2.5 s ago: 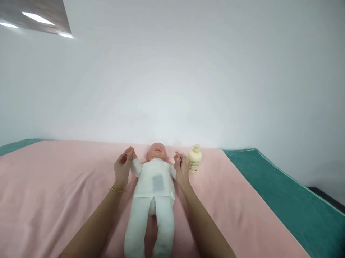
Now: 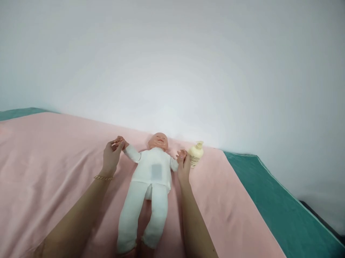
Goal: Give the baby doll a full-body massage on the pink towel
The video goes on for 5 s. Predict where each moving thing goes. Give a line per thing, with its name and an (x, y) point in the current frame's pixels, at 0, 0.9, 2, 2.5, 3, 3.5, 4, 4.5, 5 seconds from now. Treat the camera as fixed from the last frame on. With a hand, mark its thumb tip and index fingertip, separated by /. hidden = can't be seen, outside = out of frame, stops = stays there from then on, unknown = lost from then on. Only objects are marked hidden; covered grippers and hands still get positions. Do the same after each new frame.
left hand: (124, 141)/(120, 140) (143, 139)/(141, 138) (125, 180)/(119, 169) (140, 143)/(138, 139) (146, 139)/(145, 140) (139, 140)/(137, 137) (125, 168)/(118, 159) (112, 174)/(110, 166) (109, 154)/(109, 153)
right hand: (183, 154)/(182, 149) (176, 146)/(178, 143) (173, 189)/(177, 177) (180, 151)/(179, 147) (174, 145)/(170, 148) (176, 150)/(177, 146) (176, 185)/(181, 173) (181, 188)/(183, 180) (198, 170)/(196, 173)

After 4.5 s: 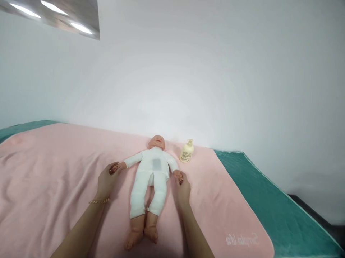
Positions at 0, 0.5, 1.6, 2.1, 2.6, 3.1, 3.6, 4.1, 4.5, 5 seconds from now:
left hand: (122, 167)/(119, 162) (118, 152)/(118, 152) (116, 152)/(116, 151) (119, 153)/(117, 151) (116, 151)/(117, 150) (119, 153)/(118, 151) (116, 153)/(115, 149) (118, 152)/(117, 151) stops
right hand: (177, 174)/(178, 170) (190, 161)/(189, 164) (191, 161)/(189, 162) (187, 161)/(189, 164) (191, 161)/(190, 162) (189, 161)/(189, 165) (189, 161)/(190, 162) (189, 161)/(189, 166) (189, 161)/(190, 162) (189, 161)/(189, 165)

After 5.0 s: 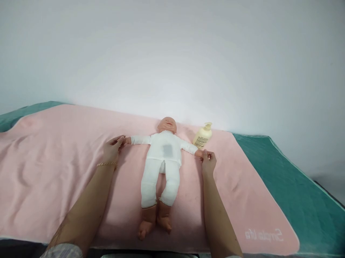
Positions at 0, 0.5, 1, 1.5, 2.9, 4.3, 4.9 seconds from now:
left hand: (124, 138)/(124, 136) (126, 140)/(123, 134) (124, 137)/(124, 136) (126, 139)/(124, 136) (139, 218)/(131, 195) (143, 188)/(145, 177) (137, 217)/(140, 204)
right hand: (205, 148)/(204, 153) (203, 149)/(205, 149) (206, 149)/(204, 153) (203, 149)/(205, 149) (203, 152)/(205, 148) (203, 147)/(203, 143) (206, 149)/(204, 148)

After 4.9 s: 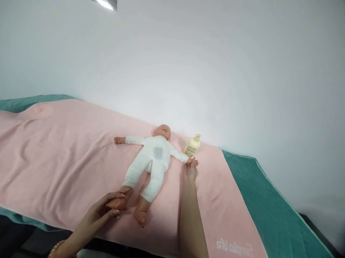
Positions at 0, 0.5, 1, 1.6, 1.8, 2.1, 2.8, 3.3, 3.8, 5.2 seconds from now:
left hand: (119, 206)/(123, 195) (133, 173)/(136, 164) (145, 155)/(146, 149) (125, 201)/(131, 189) (124, 205)/(130, 193) (125, 200)/(130, 189) (144, 155)/(145, 149) (130, 185)/(133, 176) (121, 207)/(126, 195) (123, 176)/(129, 168)
right hand: (194, 158)/(192, 157) (171, 156)/(174, 149) (165, 158)/(162, 151) (192, 159)/(193, 158) (193, 160)/(192, 159) (191, 157)/(192, 156) (165, 158)/(161, 151) (189, 157)/(192, 156) (195, 159)/(194, 159) (187, 156)/(191, 153)

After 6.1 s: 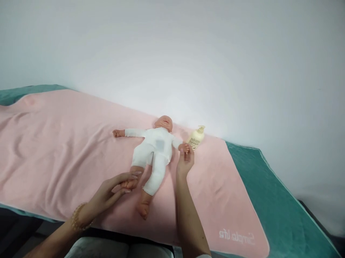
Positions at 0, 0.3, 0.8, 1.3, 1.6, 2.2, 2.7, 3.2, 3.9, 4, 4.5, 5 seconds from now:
left hand: (128, 186)/(136, 174) (142, 159)/(146, 151) (137, 163)/(141, 154) (125, 197)/(132, 187) (126, 200)/(134, 189) (131, 163)/(135, 153) (144, 151)/(146, 143) (121, 189)/(130, 179) (122, 191)/(128, 180) (129, 178)/(134, 169) (151, 147)/(152, 141) (135, 190)/(142, 179)
right hand: (183, 149)/(187, 144) (165, 152)/(160, 146) (176, 150)/(177, 143) (196, 152)/(198, 152) (197, 152)/(196, 153) (174, 150)/(175, 142) (170, 150)/(168, 142) (196, 150)/(194, 150) (194, 148)/(196, 147) (185, 147)/(189, 142) (165, 149)/(162, 142) (194, 149)/(196, 149)

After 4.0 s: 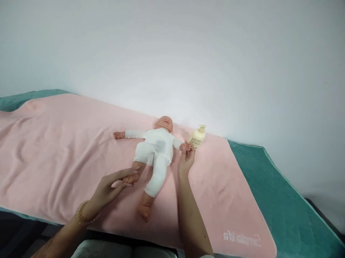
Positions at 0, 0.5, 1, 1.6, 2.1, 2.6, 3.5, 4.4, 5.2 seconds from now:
left hand: (129, 181)/(134, 171) (151, 148)/(152, 142) (136, 192)/(143, 182) (126, 215)/(135, 196) (118, 146)/(120, 144) (125, 128)/(126, 126) (154, 146)/(154, 139) (121, 132)/(123, 129) (145, 136)/(144, 131)
right hand: (186, 148)/(189, 142) (165, 150)/(162, 143) (195, 149)/(198, 149) (200, 160)/(208, 162) (136, 221)/(150, 198) (149, 212)/(156, 195) (164, 155)/(172, 142) (152, 211)/(151, 197) (162, 166)/(163, 151)

